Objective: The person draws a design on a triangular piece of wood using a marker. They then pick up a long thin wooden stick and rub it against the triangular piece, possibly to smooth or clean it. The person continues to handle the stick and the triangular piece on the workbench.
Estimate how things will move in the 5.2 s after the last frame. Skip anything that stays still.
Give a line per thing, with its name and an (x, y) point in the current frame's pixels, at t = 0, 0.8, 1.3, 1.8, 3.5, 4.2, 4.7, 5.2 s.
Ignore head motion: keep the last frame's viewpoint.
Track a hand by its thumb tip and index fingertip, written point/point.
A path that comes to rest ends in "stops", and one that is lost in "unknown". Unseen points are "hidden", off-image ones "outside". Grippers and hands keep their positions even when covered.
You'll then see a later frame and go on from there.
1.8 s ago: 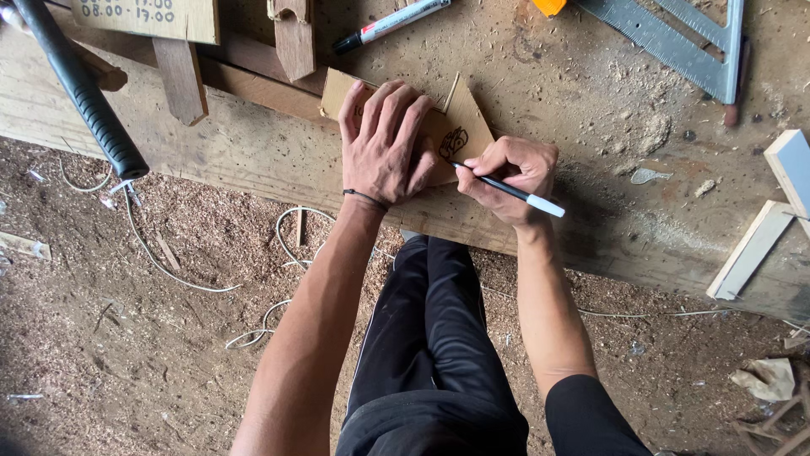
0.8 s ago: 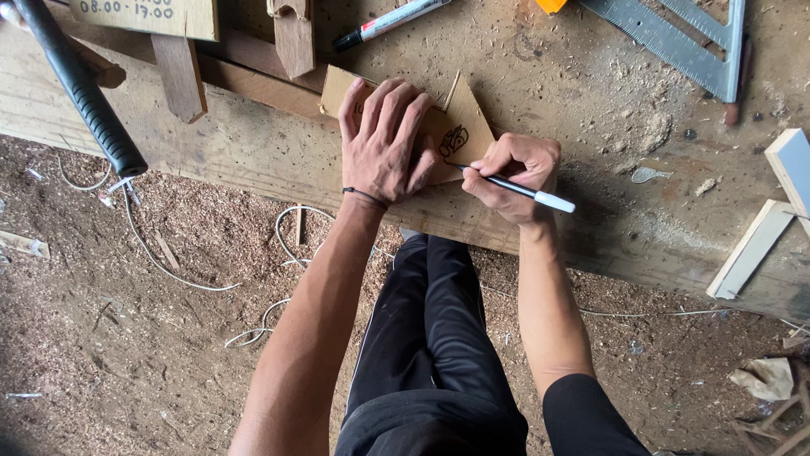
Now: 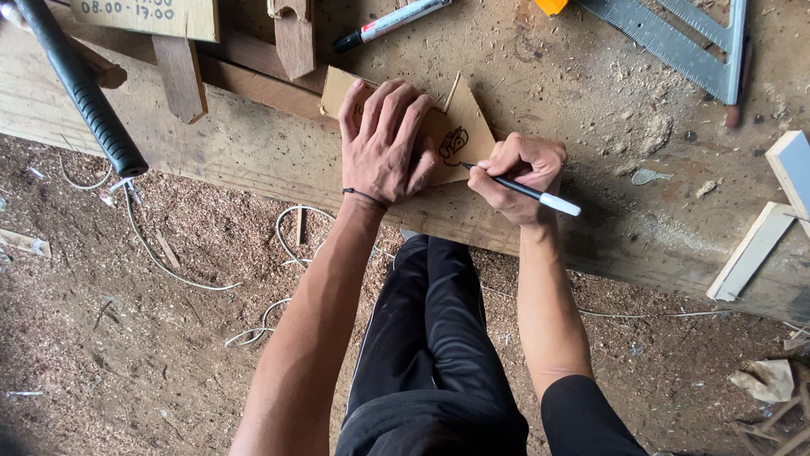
thin black marker with white cap: (521, 189) (533, 181) (533, 175) (531, 176) stops
right hand: (469, 165)/(497, 176) (491, 150)/(509, 160) (489, 147)/(506, 157) (488, 147)/(507, 159) (484, 151)/(507, 161) (481, 153)/(503, 162) (475, 161)/(498, 169) (485, 155)/(505, 164)

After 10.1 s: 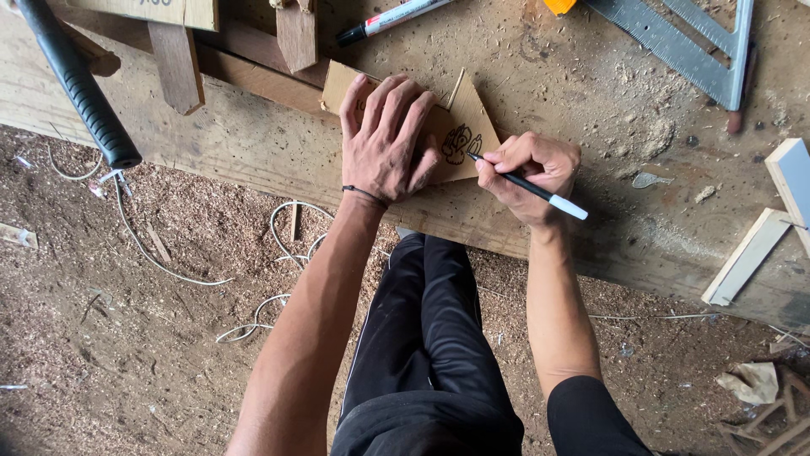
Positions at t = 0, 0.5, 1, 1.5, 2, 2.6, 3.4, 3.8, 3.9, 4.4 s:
right hand: (477, 163)/(500, 169) (479, 164)/(499, 169) (480, 160)/(501, 168) (477, 166)/(499, 171) (484, 165)/(508, 172) (490, 158)/(514, 169) (489, 152)/(510, 162) (487, 150)/(510, 157) (488, 153)/(513, 158) (499, 149)/(518, 157)

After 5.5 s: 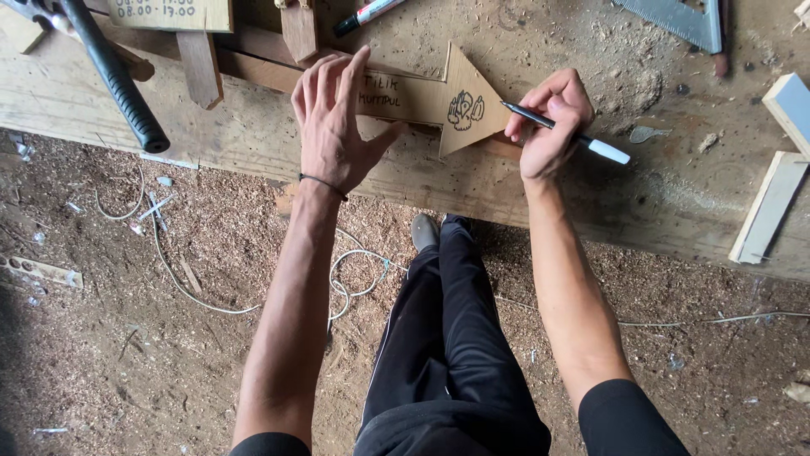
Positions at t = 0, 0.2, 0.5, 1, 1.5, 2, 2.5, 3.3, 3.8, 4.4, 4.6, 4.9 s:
arrow-shaped wooden sign: (424, 100) (428, 109) (433, 119) (428, 133) (418, 95) (389, 113) stops
thin black marker with white cap: (564, 132) (568, 132) (578, 112) (582, 43) (518, 96) (641, 140) outside hidden hidden outside outside (319, 20)
left hand: (402, 130)/(362, 47) (408, 142)/(374, 76) (409, 155)/(377, 99) (410, 179)/(363, 149) (425, 133)/(367, 91) (599, 97)/(625, 71) (659, 5)/outside outside (683, 8)/outside outside outside outside
right hand: (561, 96)/(537, 104) (575, 96)/(541, 105) (580, 73)/(545, 95) (562, 52)/(558, 66) (510, 119)/(498, 109) (576, 159)/(588, 83) (630, 86)/outside unknown

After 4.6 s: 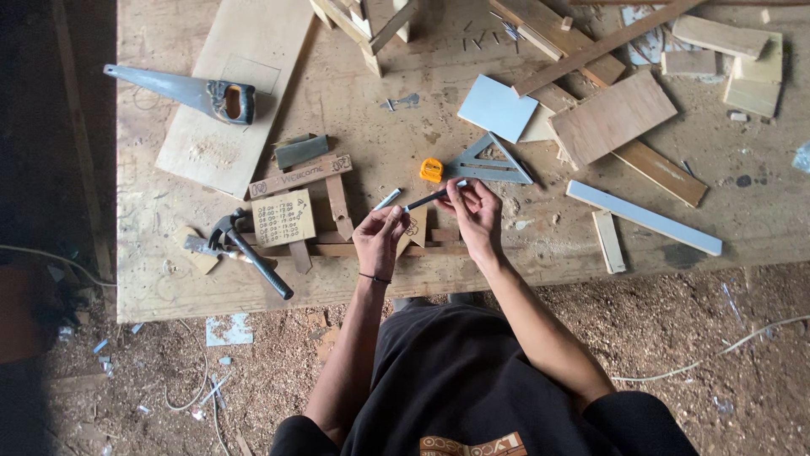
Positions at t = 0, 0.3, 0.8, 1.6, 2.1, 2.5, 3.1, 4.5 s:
arrow-shaped wooden sign: (408, 232) (408, 232) (408, 232) (408, 232) (398, 231) (399, 232) (451, 194) (586, 161)
thin black marker with white cap: (433, 195) (378, 222) (313, 272) (401, 185) (448, 203) (441, 212) stops
left hand: (394, 212)/(396, 211) (334, 219)/(341, 213) (271, 280)/(283, 271) (384, 258)/(372, 251) (401, 260)/(384, 236) (410, 259)/(392, 241) (451, 233)/(434, 206) (559, 182)/(551, 178)
right hand: (451, 189)/(446, 185) (394, 225)/(395, 221) (334, 275)/(331, 268) (412, 202)/(417, 199) (459, 208)/(463, 207) (454, 218)/(456, 213) (466, 199)/(465, 200) (604, 167)/(595, 171)

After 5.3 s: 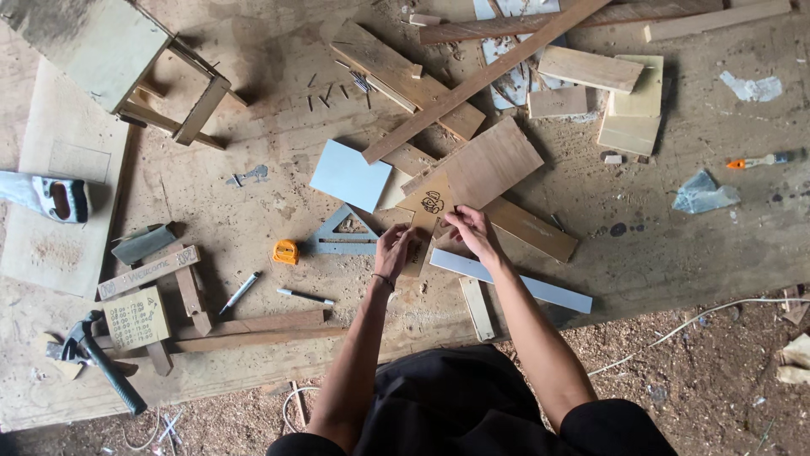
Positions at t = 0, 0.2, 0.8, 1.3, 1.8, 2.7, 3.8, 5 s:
arrow-shaped wooden sign: (424, 219) (421, 208) (404, 102) (398, 89) (374, 112) (244, 248) outside outside
long dark brown wooden stick: (570, 19) (570, 19) (570, 19) (571, 21) (544, 51) (377, 163) outside outside
long reddish-brown wooden slat: (496, 70) (496, 70) (496, 70) (496, 70) (576, 37) (424, 162) hidden hidden
left hand: (412, 229)/(413, 227) (410, 220)/(410, 218) (401, 121)/(401, 124) (394, 107)/(392, 108) (373, 133)/(370, 133) (249, 263)/(246, 253) outside outside
right hand: (448, 215)/(447, 218) (444, 204)/(443, 206) (450, 82)/(454, 69) (458, 51)/(457, 21) (441, 102)/(436, 81) (314, 232)/(289, 218) outside outside

